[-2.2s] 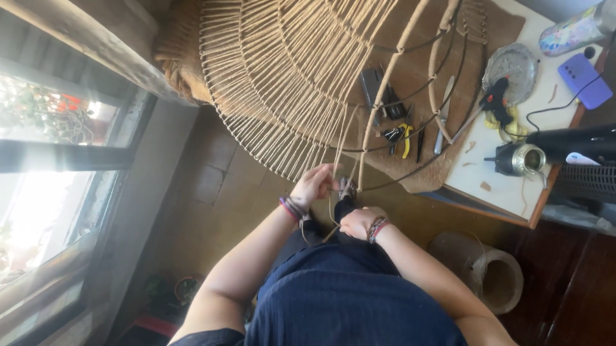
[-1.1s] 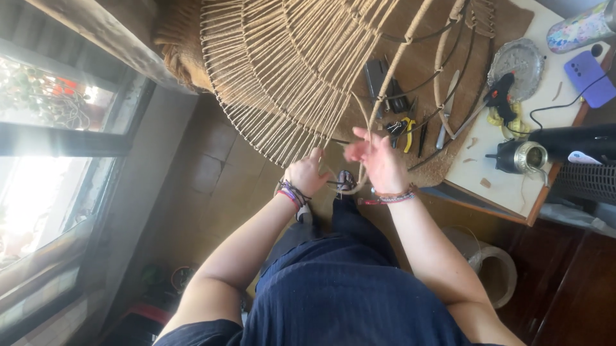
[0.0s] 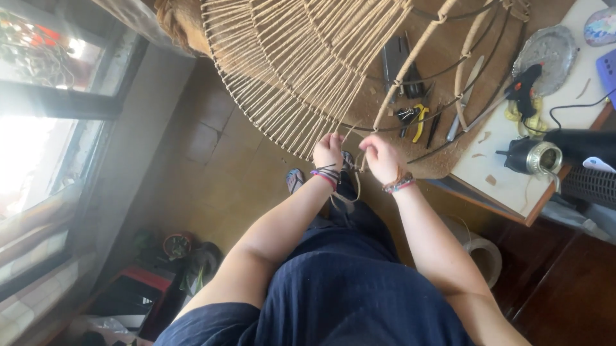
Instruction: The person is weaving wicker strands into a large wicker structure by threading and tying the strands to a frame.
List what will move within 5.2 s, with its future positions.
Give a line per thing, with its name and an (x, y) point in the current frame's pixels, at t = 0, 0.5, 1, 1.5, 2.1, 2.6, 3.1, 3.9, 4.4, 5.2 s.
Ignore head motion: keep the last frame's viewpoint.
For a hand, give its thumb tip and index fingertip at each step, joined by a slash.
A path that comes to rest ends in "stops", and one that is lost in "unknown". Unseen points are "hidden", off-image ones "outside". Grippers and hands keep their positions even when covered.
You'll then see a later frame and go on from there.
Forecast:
long thin tan wicker strand: (354, 187) (358, 168) (355, 157) (357, 153) (381, 191) (355, 181) (357, 186) (329, 197) (336, 173) (337, 176)
left hand: (335, 134)/(344, 139) (335, 125)/(344, 127) (333, 121)/(341, 126) (357, 140)/(355, 135) (327, 156)/(334, 161) (337, 182)/(323, 183) (338, 184)/(324, 186) (331, 165)/(333, 183) (328, 167)/(330, 181) (322, 153)/(326, 155)
right hand: (369, 149)/(361, 148) (346, 119)/(344, 118) (341, 118)/(341, 114) (353, 107)/(356, 104) (405, 171)/(388, 178) (386, 132)/(374, 131) (390, 132)/(378, 136) (348, 198)/(346, 203) (358, 180)/(355, 188) (354, 187)/(350, 176)

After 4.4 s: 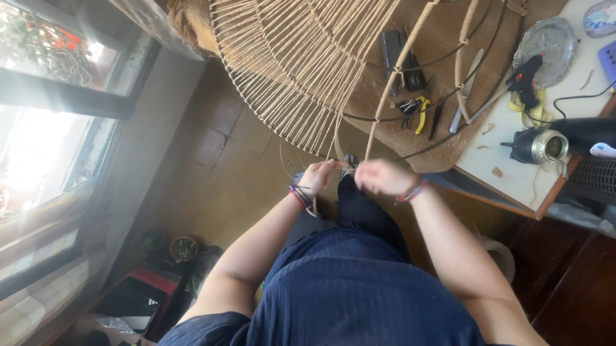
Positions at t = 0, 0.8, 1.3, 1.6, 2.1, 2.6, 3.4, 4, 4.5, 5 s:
long thin tan wicker strand: (343, 165) (343, 170) (333, 149) (341, 164) (337, 196) (331, 213) (332, 178) (341, 178) (333, 192) (333, 191)
left hand: (334, 160)/(337, 174) (329, 148)/(333, 150) (336, 132)/(336, 137) (324, 148)/(333, 152) (329, 165)/(333, 186) (321, 178)/(323, 193) (323, 177)/(328, 190) (330, 179)/(323, 195) (334, 189)/(324, 194) (327, 181)/(321, 189)
right hand: (365, 172)/(361, 180) (360, 179)/(356, 169) (334, 151)/(333, 148) (358, 155)/(355, 157) (353, 204)/(357, 215) (344, 175)/(343, 178) (356, 190)/(353, 196) (349, 201)/(346, 200) (345, 194)/(336, 176) (352, 170)/(339, 162)

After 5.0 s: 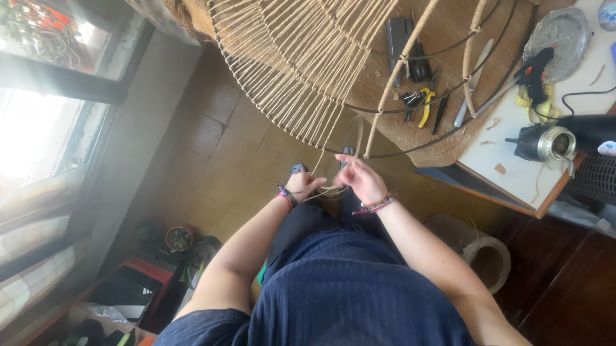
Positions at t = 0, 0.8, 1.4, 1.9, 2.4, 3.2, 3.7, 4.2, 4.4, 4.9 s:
long thin tan wicker strand: (329, 189) (344, 133) (367, 80) (354, 154) (332, 207) (330, 177) (331, 162) (347, 170) (365, 165) (355, 111)
left hand: (324, 179)/(317, 187) (336, 138)/(336, 129) (372, 89)/(362, 95) (351, 167)/(345, 167) (332, 141)/(338, 150) (332, 150)/(331, 156) (331, 153)/(329, 154) (318, 157)/(325, 126) (342, 146)/(332, 121) (356, 124)/(352, 106)
right hand: (349, 169)/(335, 160) (349, 126)/(345, 126) (354, 112)/(348, 117) (362, 105)/(350, 123) (346, 179)/(351, 186) (344, 179)/(340, 183) (347, 178)/(343, 178) (371, 181)/(369, 182) (394, 120)/(387, 121) (347, 94)/(344, 92)

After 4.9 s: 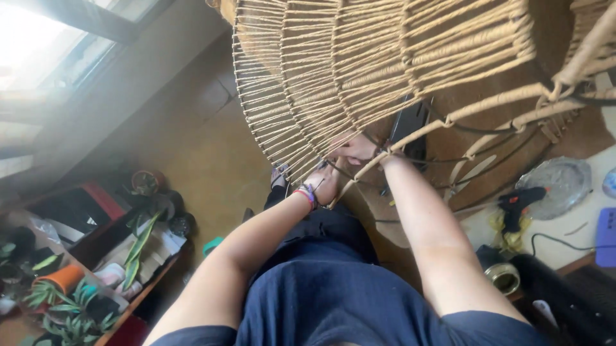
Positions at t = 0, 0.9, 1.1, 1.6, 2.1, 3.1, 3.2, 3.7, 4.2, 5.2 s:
long thin tan wicker strand: (339, 168) (376, 154) (348, 208) (307, 234) (318, 223) (367, 219) (299, 242) (370, 172) (402, 148) (447, 205)
left hand: (335, 181)/(339, 161) (363, 166)/(353, 164) (337, 220)/(329, 224) (332, 183)/(338, 187) (337, 178)/(338, 193) (328, 194)/(337, 165) (322, 195)/(343, 152) (363, 183)/(372, 148) (388, 192)/(400, 163) (427, 232)/(414, 229)
right hand: (337, 149)/(336, 144) (393, 165)/(393, 165) (412, 160)/(400, 168) (323, 243)/(319, 250) (326, 231)/(326, 242) (357, 226)/(348, 205) (396, 223)/(382, 196) (450, 163)/(438, 157) (420, 112)/(416, 105) (479, 176)/(475, 167)

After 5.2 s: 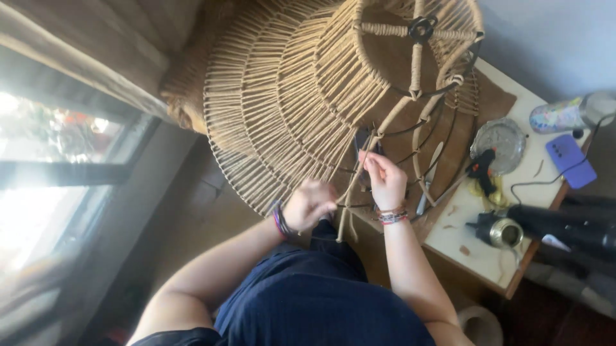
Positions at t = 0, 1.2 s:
long thin tan wicker strand: (352, 183) (325, 194)
left hand: (337, 200)/(335, 203) (324, 182)/(323, 167)
right hand: (368, 159)/(365, 155) (356, 198)/(335, 208)

